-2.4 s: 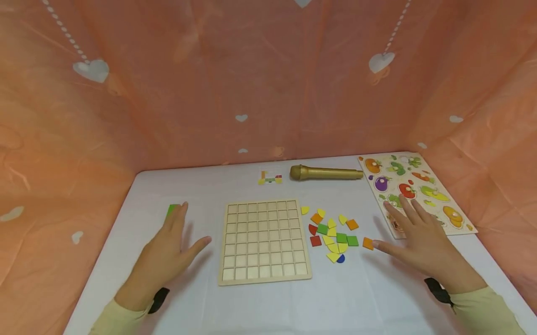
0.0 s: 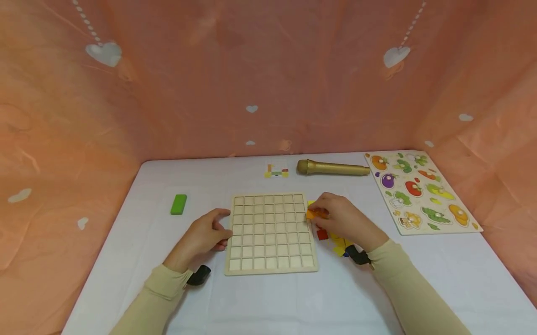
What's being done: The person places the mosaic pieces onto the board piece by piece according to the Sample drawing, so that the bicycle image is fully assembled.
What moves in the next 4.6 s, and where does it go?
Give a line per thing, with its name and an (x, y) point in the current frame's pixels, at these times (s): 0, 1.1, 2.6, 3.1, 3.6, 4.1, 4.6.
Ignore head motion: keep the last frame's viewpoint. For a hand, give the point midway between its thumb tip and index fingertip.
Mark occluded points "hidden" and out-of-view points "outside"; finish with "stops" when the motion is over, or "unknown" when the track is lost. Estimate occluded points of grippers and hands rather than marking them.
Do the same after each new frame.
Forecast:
orange square tile: (310, 215) (248, 219) stops
right hand: (307, 216) (244, 220) (242, 220) (284, 206) (353, 221) (354, 224) (345, 219)

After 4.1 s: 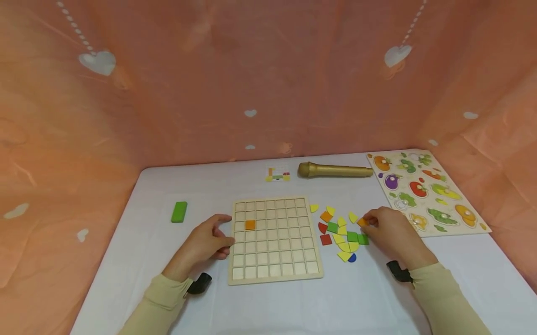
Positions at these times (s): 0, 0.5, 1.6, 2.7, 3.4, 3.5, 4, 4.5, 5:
orange square tile: (362, 222) (354, 219) (251, 230) (249, 235) stops
right hand: (358, 227) (349, 222) (248, 232) (246, 236) (264, 225) (277, 221) (318, 217) stops

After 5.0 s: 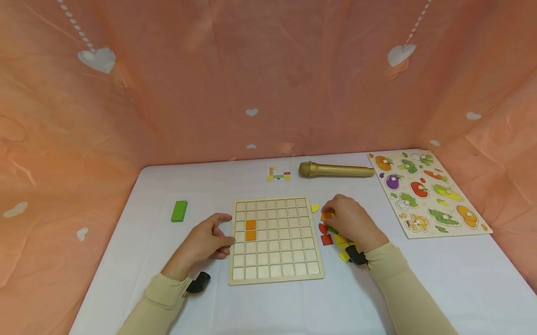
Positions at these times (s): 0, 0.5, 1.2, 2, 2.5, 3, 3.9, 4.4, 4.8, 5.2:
orange square tile: (326, 216) (322, 216) (266, 229) (249, 244) stops
right hand: (321, 218) (316, 218) (260, 234) (247, 249) (245, 249) (246, 250) (247, 248) (296, 245) (334, 241) (333, 242)

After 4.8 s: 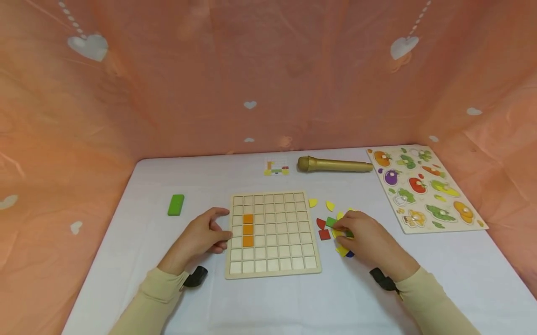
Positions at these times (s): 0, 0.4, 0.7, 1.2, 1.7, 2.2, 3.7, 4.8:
yellow quarter-circle tile: (337, 234) (337, 233) (337, 230) (335, 231) (318, 223) (264, 218) (258, 218) (258, 218)
right hand: (332, 236) (330, 237) (329, 233) (328, 234) (311, 225) (260, 221) (252, 220) (295, 213)

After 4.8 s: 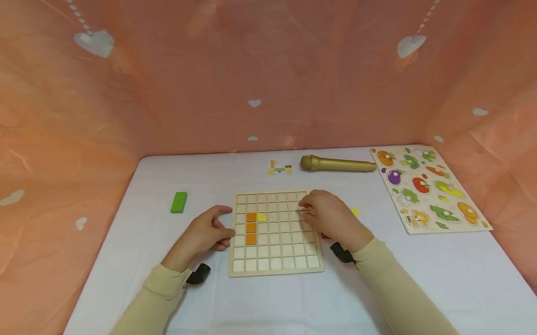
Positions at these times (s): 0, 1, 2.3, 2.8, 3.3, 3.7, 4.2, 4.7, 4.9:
yellow quarter-circle tile: hidden (343, 217) (243, 248) (238, 253) stops
right hand: (299, 212) (339, 218) (244, 250) (238, 254) (237, 254) (236, 254) (237, 254) (287, 239) (313, 233)

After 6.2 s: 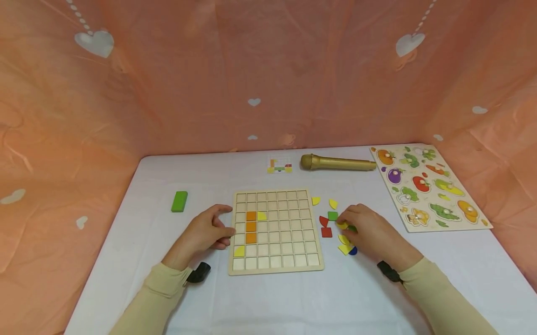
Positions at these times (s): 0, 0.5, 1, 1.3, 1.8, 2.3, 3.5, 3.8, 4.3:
yellow quarter-circle tile: (343, 225) (341, 223) (290, 233) (265, 242) (250, 248) stops
right hand: (337, 230) (333, 229) (285, 237) (259, 246) (247, 251) (248, 252) (318, 241) (338, 241) (340, 240)

